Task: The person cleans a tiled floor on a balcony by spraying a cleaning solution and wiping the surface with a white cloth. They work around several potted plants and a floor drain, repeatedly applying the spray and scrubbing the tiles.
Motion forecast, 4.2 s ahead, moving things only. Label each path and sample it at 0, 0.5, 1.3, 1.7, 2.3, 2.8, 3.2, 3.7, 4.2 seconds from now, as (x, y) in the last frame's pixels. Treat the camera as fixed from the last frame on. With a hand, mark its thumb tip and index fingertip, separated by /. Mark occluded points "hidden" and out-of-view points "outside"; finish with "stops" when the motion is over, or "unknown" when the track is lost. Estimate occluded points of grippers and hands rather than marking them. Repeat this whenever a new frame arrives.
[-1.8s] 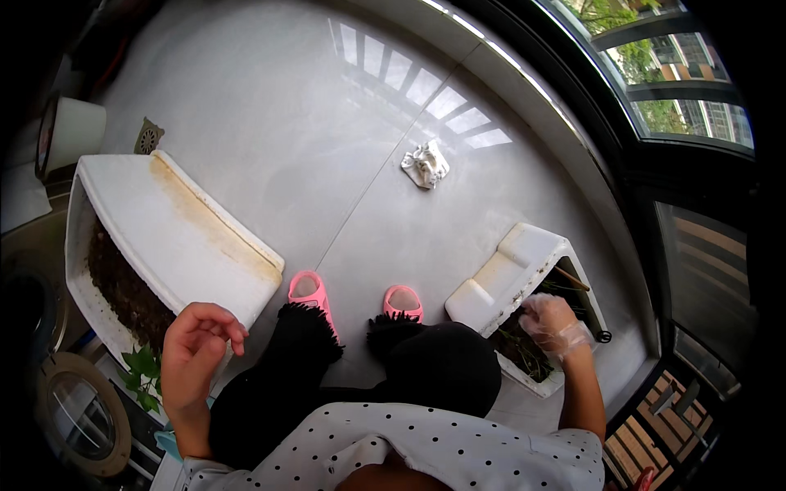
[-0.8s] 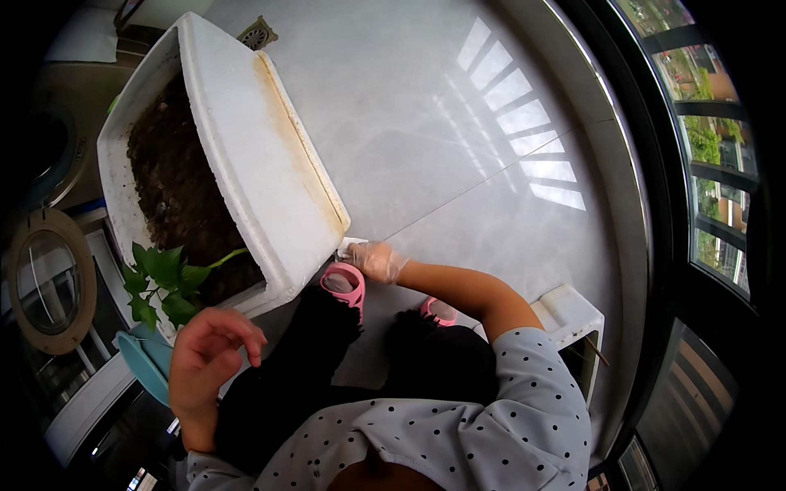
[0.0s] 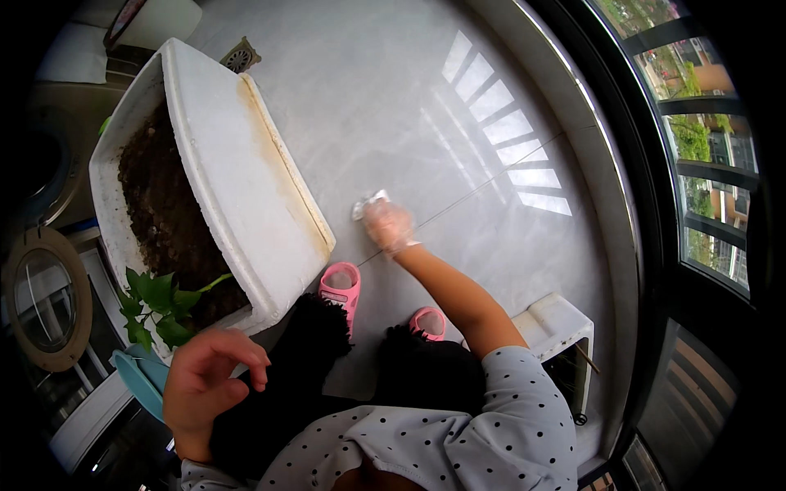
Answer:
crumpled white cloth: (370, 205) (484, 158) (510, 194) (539, 203) (545, 180) (547, 190) (557, 191) (572, 184) (575, 202)
left hand: (243, 391)/(248, 352) (251, 356)/(258, 330) (266, 312)/(269, 293) (278, 294)/(276, 279) (320, 266)/(314, 255) (314, 254)/(311, 244) (313, 249)/(311, 239) (316, 253)/(312, 241) (310, 246)/(310, 238)
right hand: (374, 215)/(375, 206) (484, 175)/(486, 162) (497, 202)/(502, 204) (523, 214)/(538, 204) (518, 195)/(522, 187) (523, 205)/(520, 196) (532, 204)/(531, 195) (560, 192)/(561, 187) (555, 209)/(555, 200)

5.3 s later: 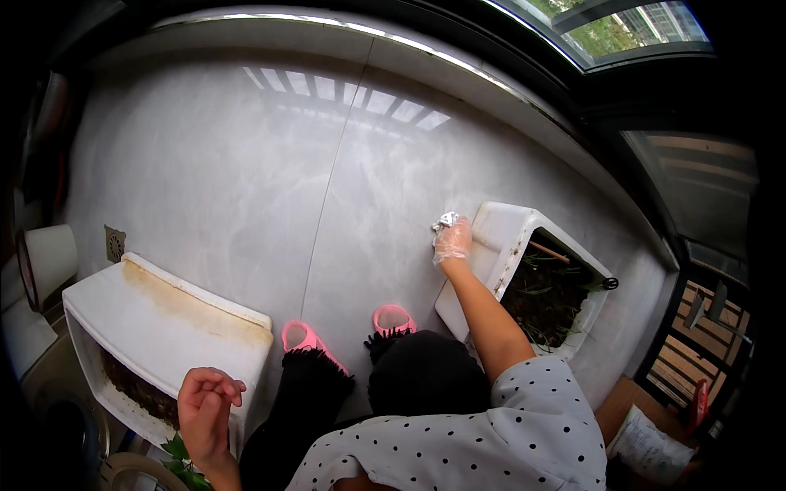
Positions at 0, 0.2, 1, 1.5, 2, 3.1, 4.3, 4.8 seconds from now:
crumpled white cloth: (446, 223) (381, 220) (420, 194) (344, 226) (366, 185) (335, 263) (538, 268) (389, 192)
left hand: (211, 395)/(218, 379) (214, 399)/(219, 382) (198, 415)/(202, 400) (201, 431)/(206, 410) (209, 435)/(215, 414) (214, 440)/(218, 420) (248, 409)/(249, 398) (344, 287)/(334, 265)
right hand: (446, 217)/(450, 219) (393, 214)/(394, 217) (429, 185)/(435, 192) (356, 223)/(354, 209) (368, 187)/(378, 176) (356, 263)/(344, 263) (544, 269)/(540, 258) (399, 205)/(395, 187)

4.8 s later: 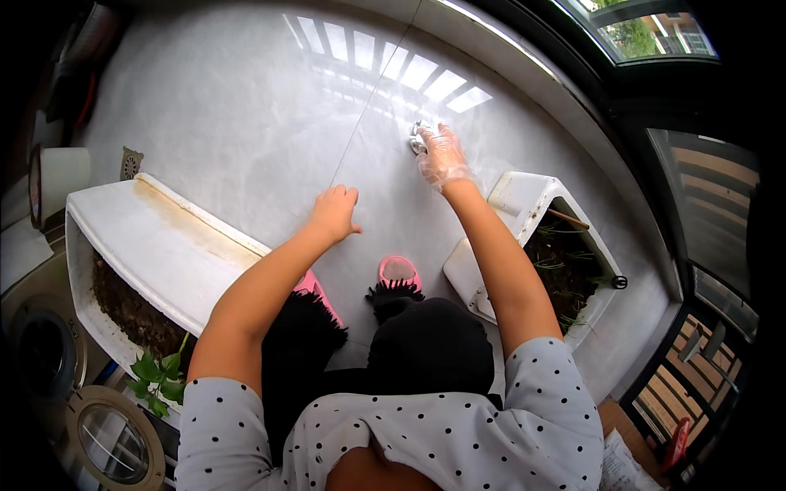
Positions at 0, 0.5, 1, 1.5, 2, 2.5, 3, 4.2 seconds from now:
left hand: (356, 229)/(351, 205) (375, 223)/(355, 205) (372, 223)/(353, 200) (501, 259)/(498, 255) (414, 238)/(430, 230) (357, 242)/(367, 214) (511, 289)/(504, 280) (428, 239)/(450, 233)
right hand: (427, 155)/(425, 137) (455, 217)/(449, 206) (443, 229)/(437, 220) (564, 252)/(556, 235) (580, 254)/(574, 244) (546, 244)/(540, 234) (567, 239)/(564, 229) (560, 250)/(557, 243)

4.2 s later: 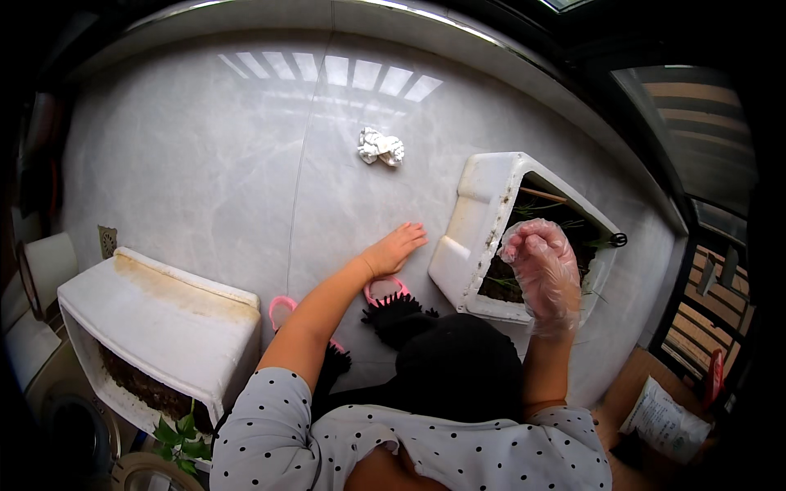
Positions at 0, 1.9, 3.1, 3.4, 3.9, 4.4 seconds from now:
left hand: (404, 246)/(424, 236) (384, 249)/(385, 222) (623, 343)/(610, 274) outside outside outside
right hand: (532, 237)/(526, 230) (509, 230)/(504, 224) (623, 244)/(605, 235) outside unknown

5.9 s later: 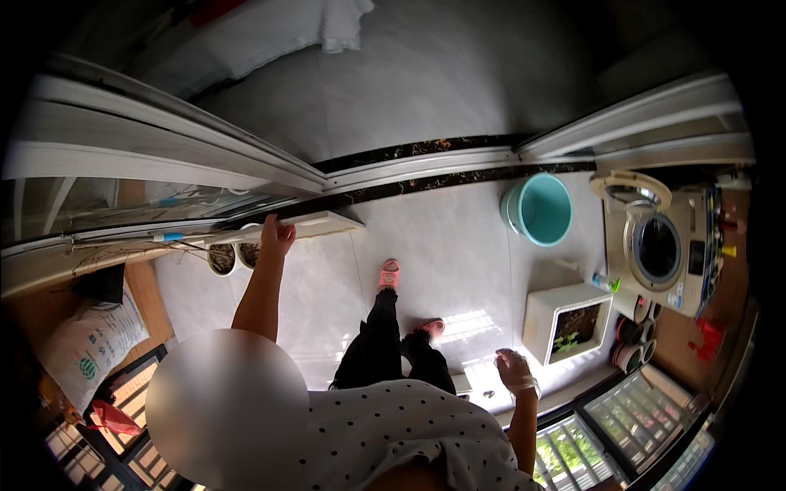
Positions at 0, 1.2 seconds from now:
gray rectangular panel: (295, 226) (456, 300)
left hand: (276, 215)/(277, 221) (499, 364)/(504, 348)
right hand: (499, 358)/(499, 353) (474, 435)/(472, 429)

